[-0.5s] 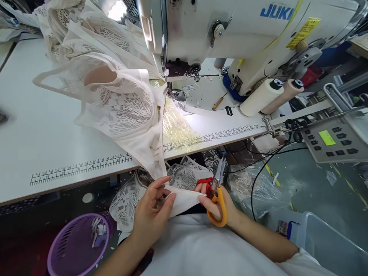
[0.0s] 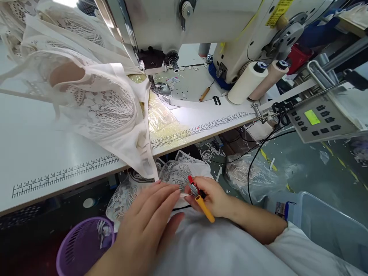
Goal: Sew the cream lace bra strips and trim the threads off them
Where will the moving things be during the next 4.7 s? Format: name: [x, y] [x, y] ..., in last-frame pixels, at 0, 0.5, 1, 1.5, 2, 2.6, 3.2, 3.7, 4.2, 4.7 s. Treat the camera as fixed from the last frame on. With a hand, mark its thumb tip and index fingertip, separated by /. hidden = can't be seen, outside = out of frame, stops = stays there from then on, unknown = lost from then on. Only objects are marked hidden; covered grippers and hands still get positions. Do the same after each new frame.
orange and red scissors: [199, 198] [193, 200] [193, 193] [210, 203] [208, 202] [211, 189] [194, 199] [220, 158] [286, 148] [200, 186]
cream lace bra: [175, 192] [169, 200] [168, 202] [168, 196] [169, 194] [173, 189] [171, 196] [160, 191] [168, 190] [166, 198]
left hand: [175, 208]/[179, 195] [171, 199]/[169, 205] [170, 196]/[167, 202] [177, 190]/[175, 200] [177, 188]/[173, 198] [176, 189]/[174, 197] [174, 187]/[172, 193] [113, 207]/[122, 191] [141, 247]/[152, 233] [146, 186]/[140, 180]
right hand: [185, 200]/[198, 199] [181, 207]/[190, 201] [181, 211]/[185, 204] [201, 224]/[213, 206] [197, 224]/[214, 204] [195, 201]/[202, 191] [181, 200]/[188, 194] [197, 176]/[199, 171] [258, 152]/[265, 152] [196, 184]/[195, 183]

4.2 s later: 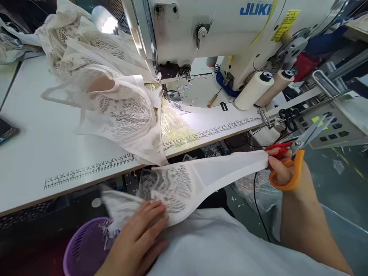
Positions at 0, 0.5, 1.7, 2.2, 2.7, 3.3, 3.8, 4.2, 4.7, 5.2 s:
orange and red scissors: [294, 152] [208, 187] [196, 168] [201, 198] [204, 200] [190, 185] [186, 185] [184, 182] [190, 188] [186, 189]
cream lace bra: [178, 188] [175, 197] [168, 205] hidden hidden hidden hidden hidden hidden hidden
cream lace bra: [124, 117] [124, 117] [62, 206] [141, 235] [150, 233] [137, 233] [135, 237] [150, 227] [157, 206] [181, 214]
left hand: [153, 241]/[164, 227] [155, 185]/[150, 180] unknown
right hand: [266, 155]/[273, 156] [204, 185]/[203, 184] [181, 179]/[188, 168] [187, 213]/[196, 202] [188, 217]/[192, 211] [184, 206]/[195, 183] [178, 207]/[192, 183] [180, 211]/[182, 187] [173, 193]/[188, 186] [189, 201]/[191, 191]

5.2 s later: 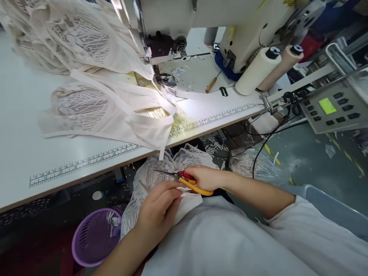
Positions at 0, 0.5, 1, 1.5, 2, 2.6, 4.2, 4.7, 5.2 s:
orange and red scissors: [185, 180] [204, 177] [206, 174] [204, 174] [203, 183] [186, 176] [224, 181] [214, 169] [194, 170]
cream lace bra: [181, 205] [174, 195] [174, 195] [173, 194] [185, 196] [153, 208] [175, 195] [153, 206] [167, 197]
left hand: [177, 195]/[184, 199] [169, 181]/[165, 188] [166, 181]/[152, 165] [162, 182]/[153, 168] [180, 188]/[188, 182] [162, 179]/[164, 187] [185, 181]/[180, 186] [158, 178]/[158, 184] [162, 186]/[162, 166]
right hand: [189, 191]/[191, 182] [191, 190]/[193, 182] [189, 182]/[198, 181] [186, 182]/[191, 178] [187, 187]/[201, 184] [172, 190]/[173, 178] [211, 195]/[229, 184] [190, 185]/[195, 170] [190, 170]/[191, 174]

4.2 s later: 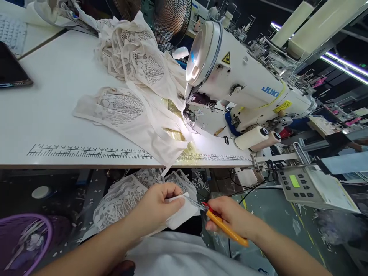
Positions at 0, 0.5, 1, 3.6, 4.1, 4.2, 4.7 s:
orange and red scissors: [216, 218] [216, 199] [189, 197] hidden hidden hidden [179, 208]
cream lace bra: [175, 213] [155, 217] [155, 217] hidden hidden hidden hidden
cream lace bra: [132, 119] [132, 119] [132, 119] hidden [125, 223] [127, 221] [111, 236]
left hand: [190, 202]/[181, 206] [170, 190]/[163, 197] [162, 201]/[165, 182] unknown
right hand: [200, 228]/[219, 222] [194, 207]/[198, 196] [185, 196]/[185, 200] unknown

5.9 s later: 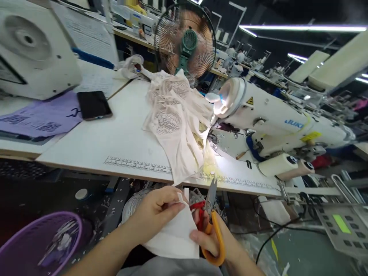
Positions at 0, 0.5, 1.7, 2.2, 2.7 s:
orange and red scissors: [210, 219] hidden [233, 219] [215, 225] [223, 230]
cream lace bra: [175, 234] [195, 221] [207, 215] [205, 222] [202, 224]
left hand: [183, 206]/[187, 213] [189, 204]/[192, 200] [197, 208]/[194, 211] [206, 227]/[211, 220] [203, 218]/[196, 220]

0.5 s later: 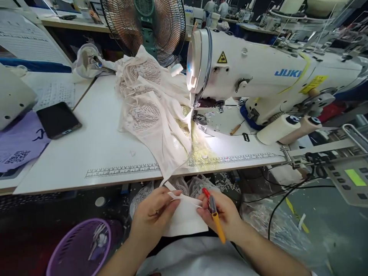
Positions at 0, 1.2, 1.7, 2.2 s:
orange and red scissors: hidden [226, 204] [207, 215] [217, 217]
cream lace bra: [184, 217] [196, 207] [195, 215] [193, 216]
left hand: [176, 200]/[180, 195] [185, 203]/[182, 207] [196, 220]/[201, 212] [194, 211]/[187, 213]

